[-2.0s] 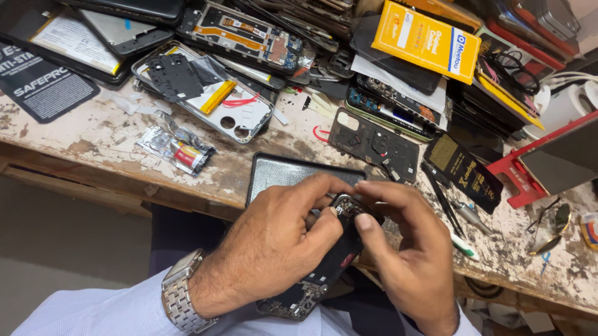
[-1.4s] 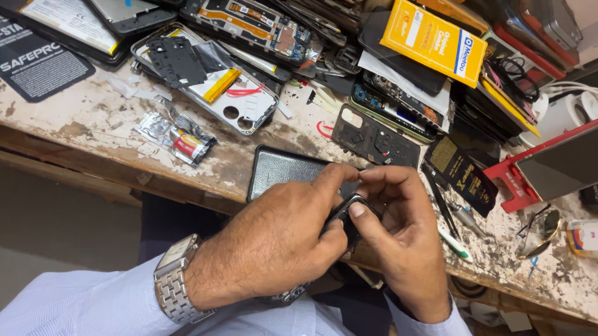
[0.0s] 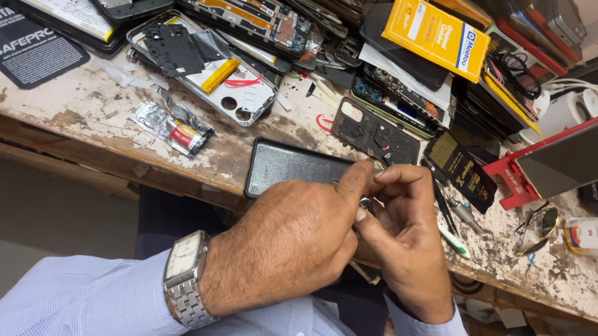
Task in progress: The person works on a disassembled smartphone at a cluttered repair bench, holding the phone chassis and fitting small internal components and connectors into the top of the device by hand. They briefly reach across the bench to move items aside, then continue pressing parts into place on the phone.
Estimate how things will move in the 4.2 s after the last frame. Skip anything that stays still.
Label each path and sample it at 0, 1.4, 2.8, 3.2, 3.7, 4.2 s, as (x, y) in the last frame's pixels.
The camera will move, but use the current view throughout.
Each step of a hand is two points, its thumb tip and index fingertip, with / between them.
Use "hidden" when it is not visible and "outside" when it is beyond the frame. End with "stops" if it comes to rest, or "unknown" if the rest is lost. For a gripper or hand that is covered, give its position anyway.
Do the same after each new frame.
open black smartphone chassis: (360, 210) (359, 214) (315, 254) (321, 247) (317, 247) (328, 239)
left hand: (351, 231)/(356, 162) (346, 235)/(360, 167) (331, 219)/(350, 175) (339, 209)/(351, 179) (334, 202)/(333, 188) (341, 204)/(347, 183)
right hand: (357, 216)/(382, 178) (359, 215)/(387, 181) (348, 208)/(368, 184) (350, 211)/(372, 189) (346, 212)/(348, 188) (352, 203)/(353, 186)

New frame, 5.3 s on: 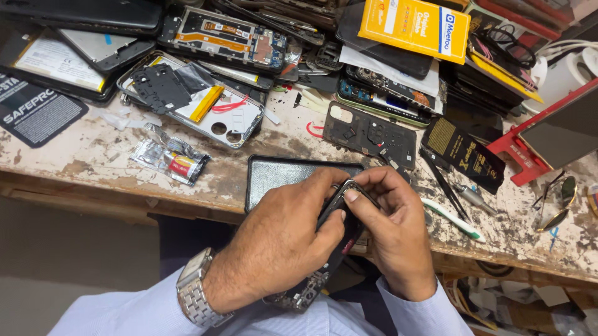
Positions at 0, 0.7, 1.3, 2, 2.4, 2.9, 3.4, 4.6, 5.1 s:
open black smartphone chassis: (327, 247) (341, 248) (358, 226) (318, 254) stops
left hand: (342, 216)/(343, 178) (356, 218)/(353, 144) (348, 235)/(355, 148) (333, 221)/(341, 151) (332, 217)/(338, 154) (336, 209)/(341, 155) (332, 209)/(338, 154) (336, 215)/(344, 162) (336, 216)/(342, 160)
right hand: (351, 193)/(354, 182) (371, 187)/(371, 172) (364, 201)/(367, 182) (368, 203)/(367, 183) (380, 212)/(382, 195) (379, 207)/(380, 192) (376, 207)/(373, 195) (380, 212)/(373, 203) (382, 227)/(353, 197)

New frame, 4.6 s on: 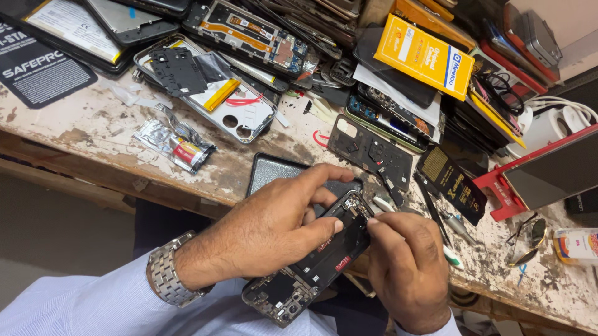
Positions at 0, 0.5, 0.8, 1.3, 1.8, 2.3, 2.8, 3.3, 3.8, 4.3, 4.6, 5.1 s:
open black smartphone chassis: (313, 259) (315, 259) (314, 259) (319, 261) (319, 264) (318, 266) (320, 266) (326, 267) stops
left hand: (337, 226)/(350, 176) (337, 227)/(349, 174) (336, 224)/(349, 167) (338, 228)/(349, 167) (338, 229)/(350, 170) (340, 236)/(352, 179) (342, 238)/(353, 183) (351, 240)/(358, 193) (354, 230)/(353, 203) (347, 226)/(348, 208) (346, 226)/(347, 206) (338, 225)/(341, 208)
right hand: (375, 229)/(373, 220) (374, 244)/(354, 211) (373, 239)/(353, 209) (371, 240)/(355, 215) (377, 241)/(356, 217) (378, 234)/(376, 217) (377, 232)/(377, 223) (382, 234)/(393, 225) (378, 236)/(388, 235) (369, 239)/(382, 228) (371, 238)/(385, 234) (364, 240)/(374, 224)

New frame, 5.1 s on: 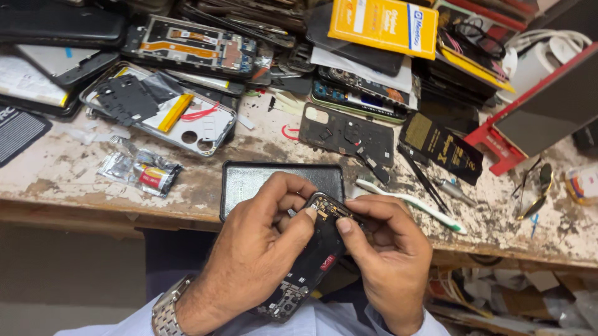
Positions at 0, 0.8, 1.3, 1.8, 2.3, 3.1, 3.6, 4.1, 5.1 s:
open black smartphone chassis: (306, 259) (305, 262) (294, 265) (309, 266) (305, 260) (303, 265) (307, 268) (330, 238) (320, 239)
left hand: (308, 215)/(311, 197) (310, 221)/(319, 193) (301, 214)/(306, 194) (314, 219)/(319, 201) (312, 216)/(314, 202) (311, 221)/(313, 204) (316, 243)/(321, 170) (320, 248)/(323, 161) (311, 252)/(316, 169)
right hand: (345, 224)/(352, 205) (349, 227)/(350, 212) (337, 221)/(348, 205) (324, 226)/(324, 204) (330, 227)/(324, 202) (330, 218)/(325, 202) (334, 208)/(335, 196) (341, 213)/(339, 192) (331, 223)/(331, 201)

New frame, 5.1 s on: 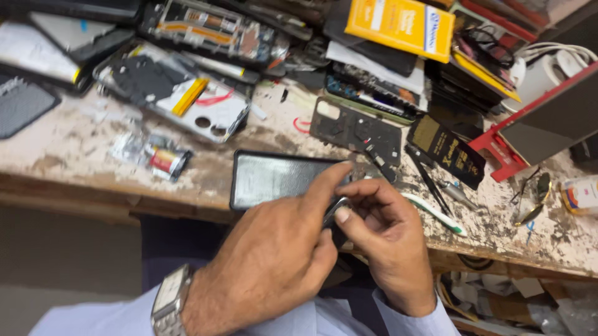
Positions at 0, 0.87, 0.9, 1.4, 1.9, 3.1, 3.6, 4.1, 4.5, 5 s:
open black smartphone chassis: (333, 229) (321, 253) (322, 252) (291, 243) (292, 207) (308, 209) (301, 207) (307, 213) stops
small black speaker module: (380, 163) (380, 163) (380, 163) (380, 163) (384, 151) (340, 157) (335, 156) (338, 158) stops
left hand: (325, 241)/(335, 160) (331, 219)/(334, 174) (331, 219)/(334, 176) (292, 195)/(297, 201) (291, 148)/(300, 162) (328, 168)/(332, 164) (322, 159)/(320, 167) (326, 170)/(331, 163) (324, 162)/(328, 166) (323, 170)/(325, 165)
right hand: (342, 215)/(343, 194) (340, 215)/(337, 197) (340, 214)/(337, 197) (366, 194)/(363, 169) (383, 160)/(393, 149) (369, 179)/(358, 152) (358, 179)/(350, 150) (349, 185)/(353, 154) (351, 189)/(346, 158) (351, 193)/(340, 163)

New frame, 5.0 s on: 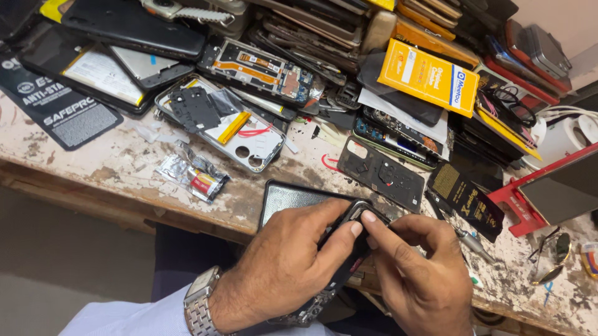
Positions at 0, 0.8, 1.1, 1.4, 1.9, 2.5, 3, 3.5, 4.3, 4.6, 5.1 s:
open black smartphone chassis: (332, 265) (333, 272) (335, 274) (337, 277) (338, 281) (332, 283) (329, 284) (326, 285) (324, 282) (320, 281) (319, 287)
small black speaker module: (369, 214) (374, 220) (376, 222) (378, 223) (382, 231) (375, 231) (364, 242) (360, 244) (353, 245) (350, 242) (347, 245)
left hand: (355, 229)/(355, 221) (360, 238)/(350, 234) (360, 239)/(353, 231) (363, 244)/(361, 216) (361, 250)/(366, 214) (353, 235)/(361, 227) (340, 234)/(352, 225) (337, 234)/(346, 221) (337, 231)/(337, 227) (341, 240)/(334, 222) (340, 247)/(333, 229)
right hand: (374, 247)/(369, 219) (380, 250)/(373, 227) (382, 254)/(372, 229) (386, 261)/(374, 233) (389, 269)/(371, 237) (381, 267)/(362, 239) (391, 257)/(384, 229) (384, 253)/(374, 247) (379, 258)/(372, 247) (372, 257)/(365, 243) (370, 253)/(363, 242)

